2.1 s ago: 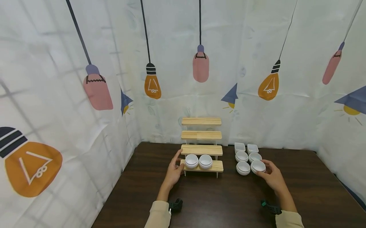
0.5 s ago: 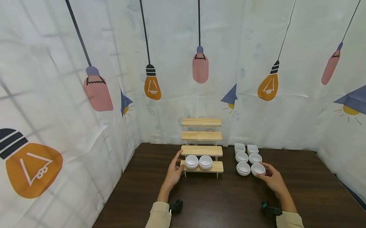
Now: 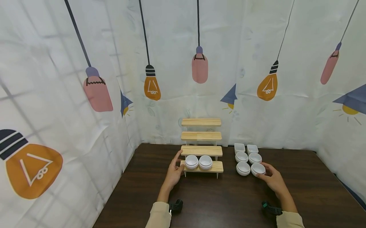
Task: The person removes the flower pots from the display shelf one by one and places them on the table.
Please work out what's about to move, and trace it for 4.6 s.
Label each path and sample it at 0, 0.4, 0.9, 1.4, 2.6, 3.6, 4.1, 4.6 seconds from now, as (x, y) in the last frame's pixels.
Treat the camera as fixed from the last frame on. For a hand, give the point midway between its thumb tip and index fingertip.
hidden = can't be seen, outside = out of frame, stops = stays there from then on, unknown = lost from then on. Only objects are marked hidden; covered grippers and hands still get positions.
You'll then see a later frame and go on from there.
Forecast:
right hand: (255, 170) (255, 171) (255, 171) (256, 170) (222, 164) (204, 164) (201, 164) (200, 163)

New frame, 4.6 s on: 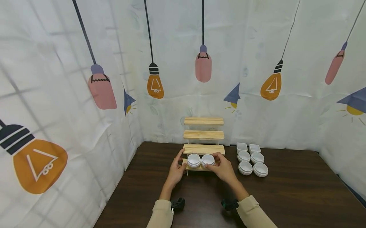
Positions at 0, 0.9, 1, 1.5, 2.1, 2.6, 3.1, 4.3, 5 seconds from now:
round white ceramic flower pot: (208, 161) (210, 161) (211, 161) (215, 161) (219, 164) (222, 164) (227, 166) (234, 170) (237, 172)
right hand: (203, 162) (205, 162) (206, 162) (210, 162) (214, 165) (218, 166) (222, 167) (231, 171) (234, 174)

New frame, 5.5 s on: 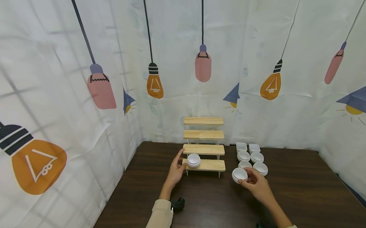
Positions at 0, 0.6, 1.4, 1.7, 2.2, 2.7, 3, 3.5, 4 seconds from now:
round white ceramic flower pot: (240, 175) (243, 179) (246, 179) stops
right hand: (236, 177) (240, 179) (243, 179) (243, 180) stops

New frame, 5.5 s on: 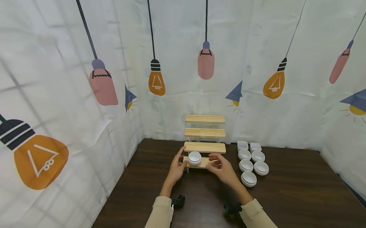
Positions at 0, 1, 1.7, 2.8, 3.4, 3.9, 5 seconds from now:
round white ceramic flower pot: (194, 158) (195, 158) (195, 158) (196, 159) (199, 161) (202, 163) (212, 169)
right hand: (202, 162) (190, 158) (189, 159) (191, 160) (193, 162) (197, 163) (208, 170)

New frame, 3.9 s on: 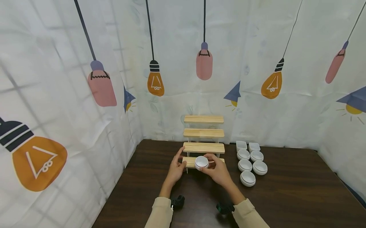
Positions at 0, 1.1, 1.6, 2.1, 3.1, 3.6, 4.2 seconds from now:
round white ceramic flower pot: (201, 163) (211, 169) (222, 169) (237, 171) (256, 176) (261, 177) (265, 178)
right hand: (196, 164) (207, 170) (218, 171) (233, 173) (253, 177) (258, 178) (262, 179)

